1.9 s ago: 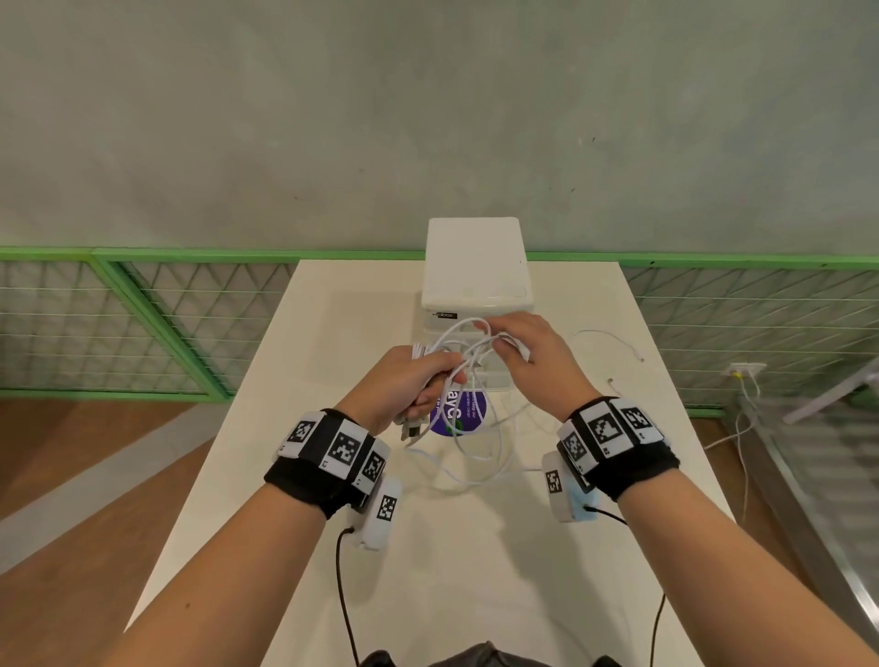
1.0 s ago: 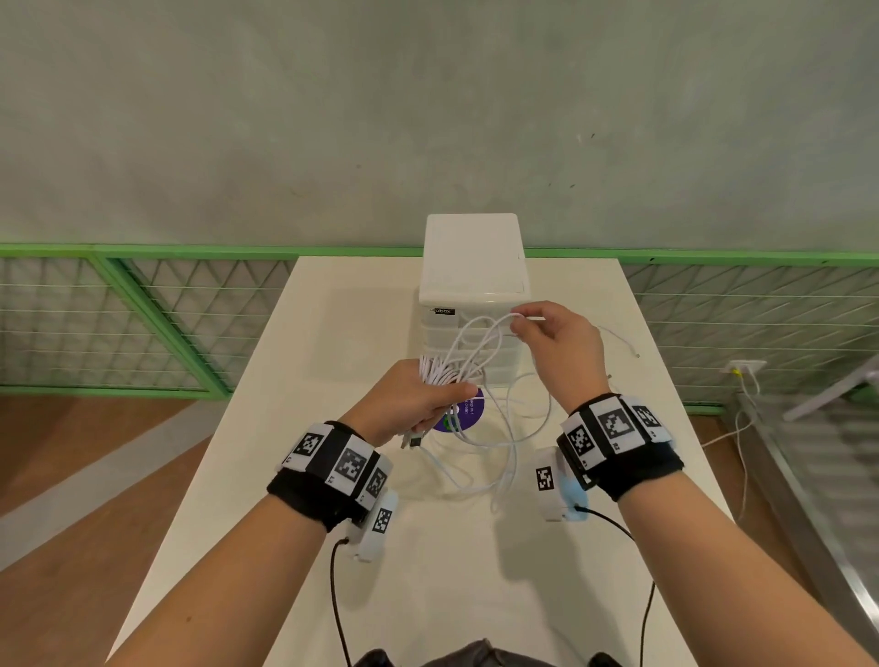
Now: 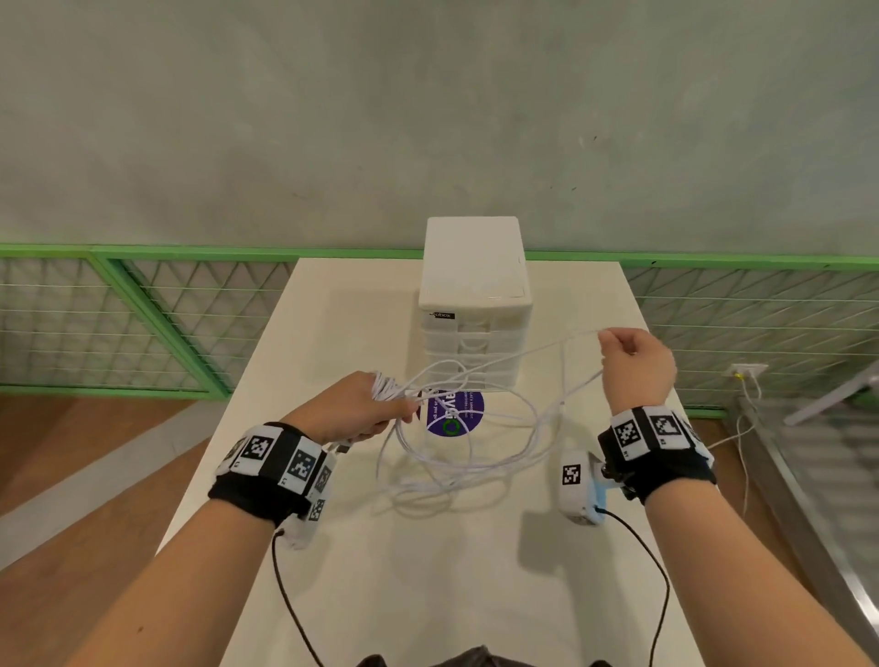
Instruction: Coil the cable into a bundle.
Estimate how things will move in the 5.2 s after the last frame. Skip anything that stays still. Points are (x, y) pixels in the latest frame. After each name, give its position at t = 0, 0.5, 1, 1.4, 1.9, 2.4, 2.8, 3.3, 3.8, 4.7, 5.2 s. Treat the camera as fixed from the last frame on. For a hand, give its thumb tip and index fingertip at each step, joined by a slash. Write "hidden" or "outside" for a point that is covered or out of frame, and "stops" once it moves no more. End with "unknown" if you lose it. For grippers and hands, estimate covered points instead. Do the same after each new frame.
white cable bundle: (446, 415) (455, 397) (431, 429) (429, 421) (436, 420) (412, 454) (446, 413) (440, 367) (454, 352) (376, 281) (461, 369)
left hand: (417, 402)/(406, 421) (441, 383)/(417, 396) (425, 403)/(400, 408) (415, 398)/(390, 407) (430, 394)/(402, 406) (392, 430)/(376, 437) (439, 373)/(430, 396) (402, 294)/(404, 321) (456, 318)/(442, 338) (375, 234)/(376, 221) (476, 377)/(446, 407)
right hand: (604, 332)/(599, 332) (501, 348)/(495, 340) (599, 354)/(600, 331) (557, 342)/(550, 346) (516, 371)/(508, 343) (560, 340)/(551, 345) (469, 410)/(469, 383) (581, 379)/(571, 373) (483, 351)/(467, 344) (446, 460)/(438, 460) (501, 350)/(487, 347)

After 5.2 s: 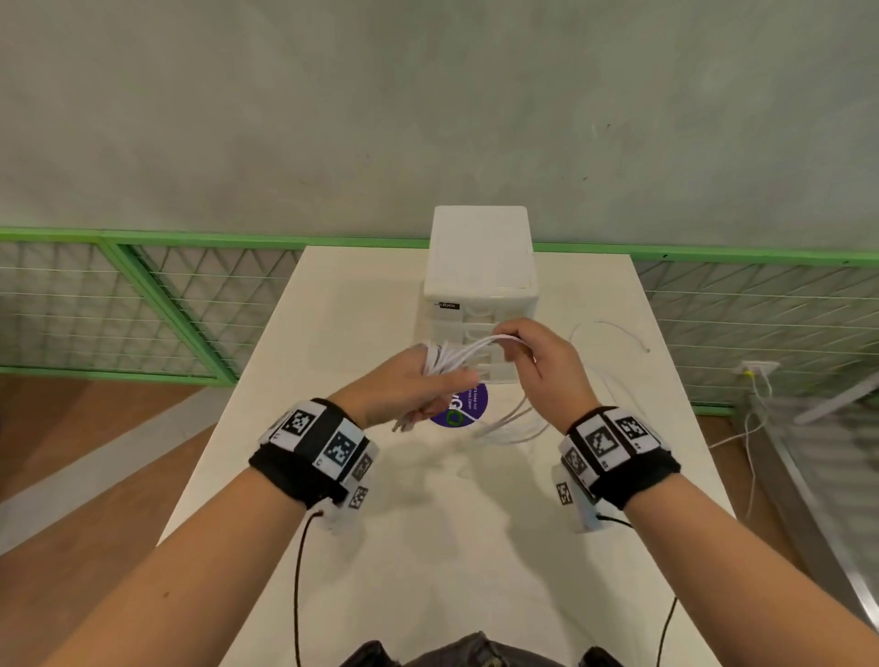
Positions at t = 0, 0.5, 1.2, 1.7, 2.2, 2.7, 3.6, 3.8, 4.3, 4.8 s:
white cable bundle: (464, 360) (430, 313) (422, 333) (452, 352) (448, 347) (444, 379) (426, 368) (428, 380) (431, 372) (425, 364)
left hand: (479, 368)/(449, 398) (373, 257)/(384, 286) (307, 286)/(322, 303) (440, 349)/(436, 370) (444, 339)/(436, 368) (395, 351)/(390, 367) (365, 348)/(354, 363) (367, 350)/(356, 368) (415, 337)/(406, 360) (392, 343)/(383, 364)
right hand: (506, 341)/(491, 339) (508, 381)/(507, 398) (518, 373)/(502, 374) (498, 367)/(487, 356) (493, 356)/(500, 343) (604, 325)/(596, 329) (566, 379)/(556, 374) (622, 401)/(613, 395) (541, 380)/(525, 344) (520, 367)/(516, 367)

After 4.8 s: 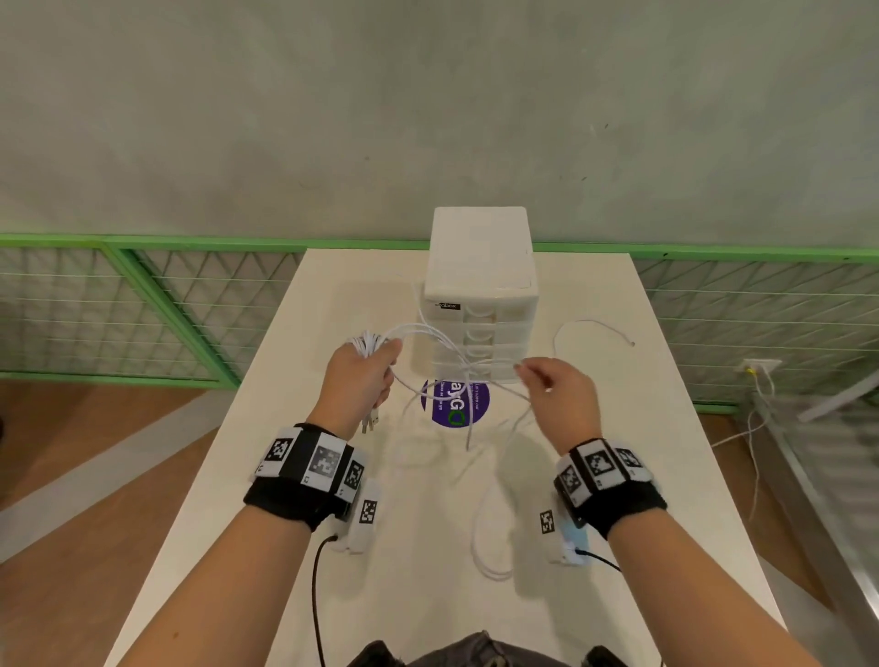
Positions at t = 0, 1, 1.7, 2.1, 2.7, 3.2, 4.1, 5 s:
white cable bundle: (426, 364) (443, 358) (441, 355) (428, 350) (437, 345) (447, 361) (442, 390) (435, 380)
left hand: (394, 343)/(385, 365) (444, 338)/(447, 367) (388, 330)/(385, 352) (346, 315)/(344, 336) (426, 312)/(426, 343) (462, 361)/(458, 377) (426, 380)/(413, 407) (408, 349)/(397, 377)
right hand: (520, 366)/(517, 366) (471, 423)/(483, 372) (532, 403)/(535, 386) (583, 398)/(586, 410) (511, 368)/(505, 366) (493, 359)/(479, 365) (588, 324)/(573, 323) (535, 355)/(529, 347)

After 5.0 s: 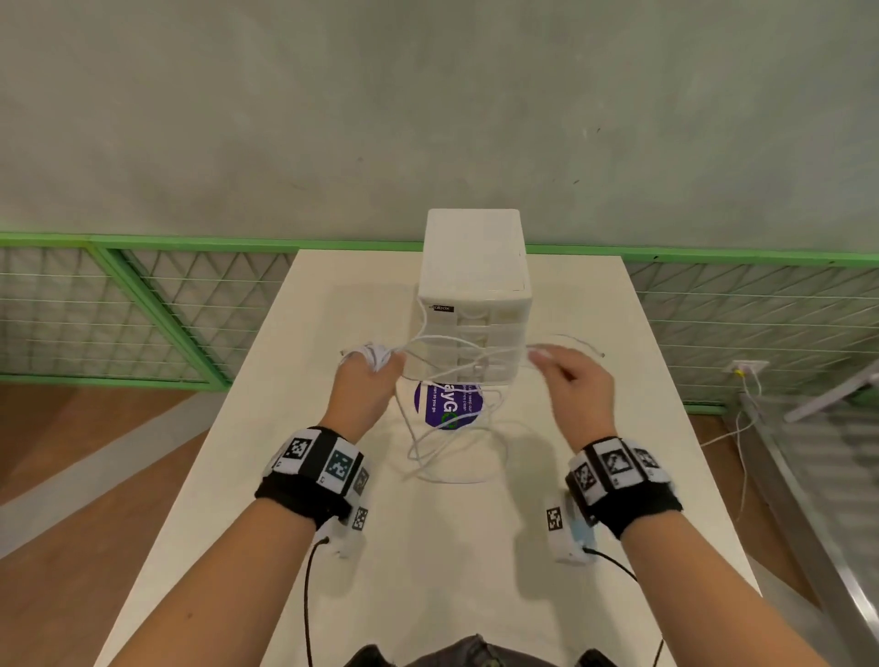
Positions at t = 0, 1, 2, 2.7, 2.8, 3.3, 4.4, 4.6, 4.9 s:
white cable bundle: (429, 382) (441, 367) (425, 387) (429, 384) (439, 388) (468, 404) (427, 325) (463, 357) (454, 343)
left hand: (402, 352)/(390, 380) (450, 346)/(433, 373) (405, 359)/(400, 384) (389, 330)/(382, 356) (407, 337)/(398, 363) (493, 416)/(464, 425) (447, 315)/(439, 354) (487, 346)/(484, 381) (454, 285)/(484, 324)
right hand: (529, 357)/(523, 350) (486, 388)/(480, 375) (539, 347)/(578, 305) (597, 364)/(600, 354) (565, 348)/(580, 315) (510, 305)/(494, 312) (491, 349)/(479, 349) (493, 327)/(476, 313) (476, 360)/(459, 331)

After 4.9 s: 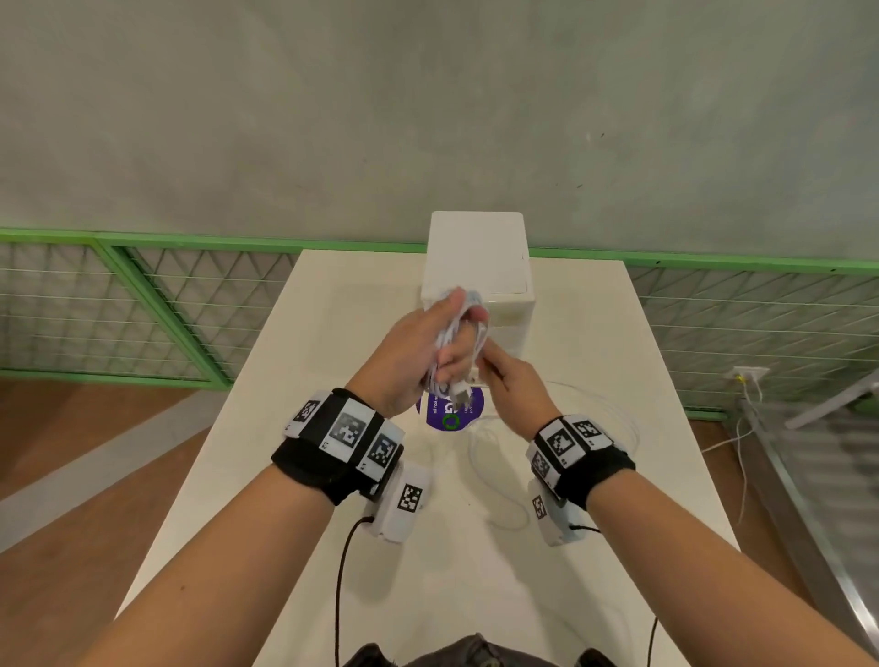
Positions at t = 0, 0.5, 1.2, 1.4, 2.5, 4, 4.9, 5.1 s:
white cable bundle: (457, 344) (387, 260) (469, 338) (471, 320) (390, 261) (408, 325) (400, 307) (425, 316)
left hand: (459, 287)/(488, 326) (383, 220)/(409, 218) (477, 294)/(494, 356) (453, 256)/(504, 322) (368, 208)/(408, 217) (421, 314)/(411, 331) (417, 296)/(407, 326) (444, 308)/(430, 336)
right hand: (479, 362)/(462, 332) (459, 421)/(446, 428) (499, 321)/(490, 321) (479, 349)/(471, 344) (447, 421)/(438, 431) (515, 377)/(518, 372) (534, 413)/(528, 390) (539, 354)/(540, 318)

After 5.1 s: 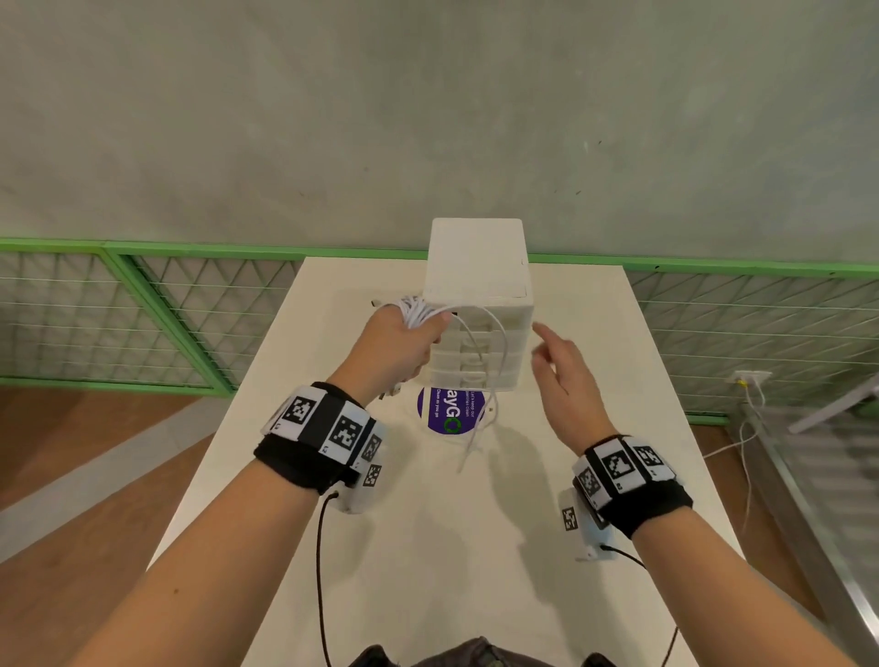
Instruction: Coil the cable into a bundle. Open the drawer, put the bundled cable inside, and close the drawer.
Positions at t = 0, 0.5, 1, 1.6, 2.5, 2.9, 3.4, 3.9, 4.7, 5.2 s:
white cable bundle: (426, 319) (471, 347) (412, 260) (459, 335) (436, 370) (448, 353) (450, 367) (489, 386) (553, 337) (546, 341)
left hand: (444, 311)/(431, 339) (483, 298)/(492, 343) (409, 221)/(430, 224) (499, 334)/(483, 364) (471, 358)/(467, 371) (457, 326)/(459, 342) (456, 326)/(460, 326) (492, 365)/(504, 364) (474, 370)/(483, 368) (478, 369)/(482, 372)
right hand: (537, 356)/(538, 321) (492, 335)/(478, 327) (462, 409)/(444, 400) (498, 328)/(484, 317) (471, 322)/(434, 321) (463, 307)/(451, 307) (486, 316)/(462, 310) (506, 326)/(503, 370) (529, 290)/(531, 275) (522, 300)/(524, 284)

